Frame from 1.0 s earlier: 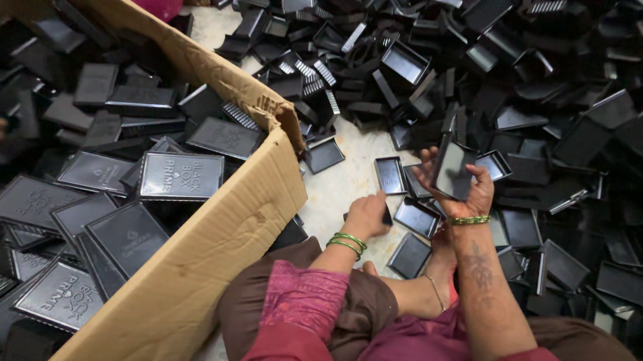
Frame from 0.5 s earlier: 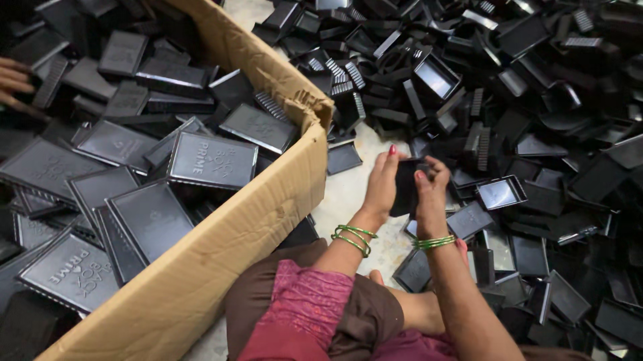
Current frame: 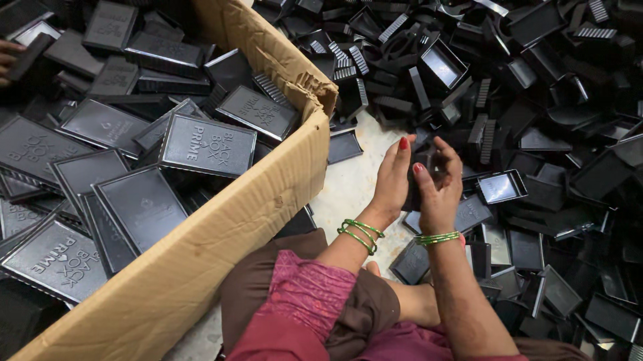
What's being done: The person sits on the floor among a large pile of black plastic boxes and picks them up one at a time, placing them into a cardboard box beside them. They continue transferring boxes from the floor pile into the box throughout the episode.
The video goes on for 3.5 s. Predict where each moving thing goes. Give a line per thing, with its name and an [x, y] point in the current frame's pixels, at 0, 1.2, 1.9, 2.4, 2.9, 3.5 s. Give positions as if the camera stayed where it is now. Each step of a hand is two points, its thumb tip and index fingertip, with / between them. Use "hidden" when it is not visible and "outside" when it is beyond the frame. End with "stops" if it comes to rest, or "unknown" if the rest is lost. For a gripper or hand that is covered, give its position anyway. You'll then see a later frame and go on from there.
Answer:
black plastic box half: [426, 175] [408, 167] [465, 164] [247, 66] [173, 141] [173, 141]
black plastic box half: [417, 178] [401, 166] [462, 167] [247, 71] [173, 143] [173, 143]
black plastic box tray: [406, 176] [406, 176] [406, 176] [406, 179] [398, 160] [376, 120]
left hand: [401, 144]/[414, 139] [395, 156]/[394, 140] [456, 180]/[440, 165] [292, 136]/[246, 115] [418, 143]/[391, 120] [399, 122]/[365, 107]
right hand: [416, 169]/[438, 142] [404, 176]/[423, 144] [489, 156]/[471, 162] [416, 171]/[424, 162] [389, 173]/[394, 168] [351, 154]/[347, 137]

